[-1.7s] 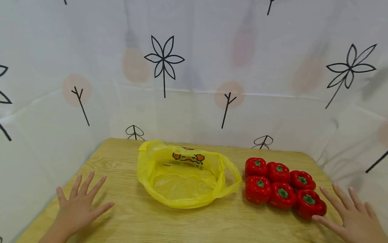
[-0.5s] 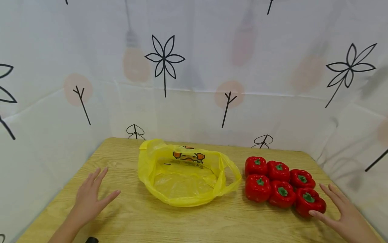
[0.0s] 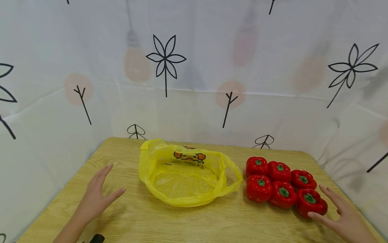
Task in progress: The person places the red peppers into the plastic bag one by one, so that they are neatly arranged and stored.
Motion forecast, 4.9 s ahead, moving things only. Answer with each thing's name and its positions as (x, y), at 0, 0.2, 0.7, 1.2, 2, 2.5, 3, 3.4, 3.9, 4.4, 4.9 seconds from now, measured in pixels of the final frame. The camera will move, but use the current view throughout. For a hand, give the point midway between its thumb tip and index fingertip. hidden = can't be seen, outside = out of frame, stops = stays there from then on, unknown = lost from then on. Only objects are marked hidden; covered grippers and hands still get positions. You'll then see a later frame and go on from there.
red bell pepper: (311, 203) (311, 203) (311, 203) (311, 203) (311, 202) (311, 202) (313, 201) (318, 196) (321, 193) (318, 188) (310, 185)
left hand: (122, 176) (124, 176) (130, 174) (136, 171) (146, 171) stops
right hand: (322, 197) (322, 198) (320, 197) (318, 198) (318, 198) (319, 198) (321, 196) (328, 191) (333, 187) (330, 180) (321, 177)

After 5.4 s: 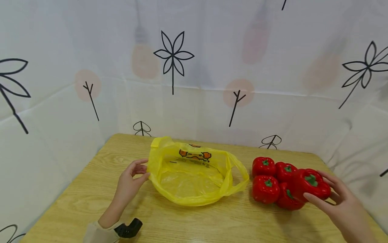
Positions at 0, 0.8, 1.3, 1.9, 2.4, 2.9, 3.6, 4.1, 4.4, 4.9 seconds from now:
red bell pepper: (309, 185) (291, 181) (280, 180) (269, 178) (258, 176) (246, 174) (229, 171) (222, 167) (218, 165) (210, 162)
right hand: (319, 178) (300, 178) (289, 176) (279, 174) (266, 170) (255, 169) (236, 167) (229, 163) (224, 161) (215, 158)

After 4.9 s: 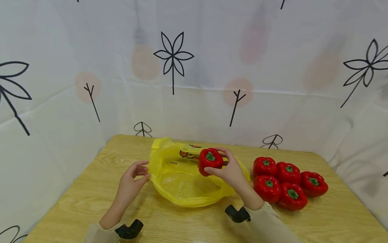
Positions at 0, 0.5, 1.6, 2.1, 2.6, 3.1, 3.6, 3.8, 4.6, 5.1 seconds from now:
red bell pepper: (210, 162) (200, 159) (180, 155) (177, 157) (177, 162) (174, 164) stops
right hand: (216, 158) (204, 155) (184, 151) (182, 154) (181, 159) (180, 159) (182, 158) (182, 157) (191, 160) (200, 162)

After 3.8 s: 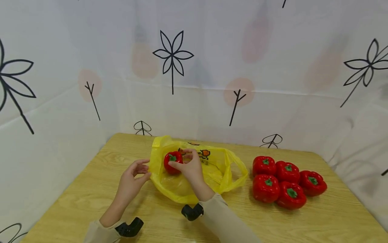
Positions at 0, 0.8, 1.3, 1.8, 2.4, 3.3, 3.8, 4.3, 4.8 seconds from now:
right hand: (182, 156) (190, 159) (200, 162) (212, 162) (222, 161) (238, 161) (247, 162) (259, 162) (273, 166)

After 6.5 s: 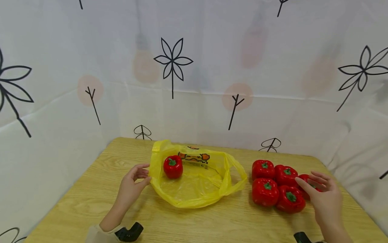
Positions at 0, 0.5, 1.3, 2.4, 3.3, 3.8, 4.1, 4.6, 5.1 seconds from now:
red bell pepper: (310, 185) (310, 185) (310, 185) (311, 186) (311, 185) (312, 180) (315, 177) (315, 172) (310, 167)
right hand: (311, 175) (323, 176) (322, 179) (319, 182) (322, 181) (324, 176) (328, 174) (328, 169) (323, 163)

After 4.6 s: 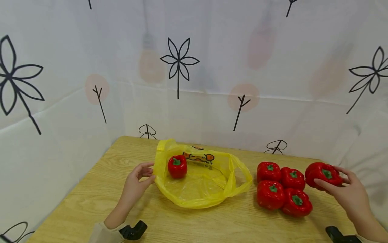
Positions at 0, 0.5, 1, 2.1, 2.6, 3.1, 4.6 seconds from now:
red bell pepper: (323, 176) (319, 170) (307, 167) (278, 162) (266, 160) (253, 162) (221, 163)
right hand: (336, 172) (331, 167) (319, 163) (287, 158) (275, 156) (262, 157) (227, 160)

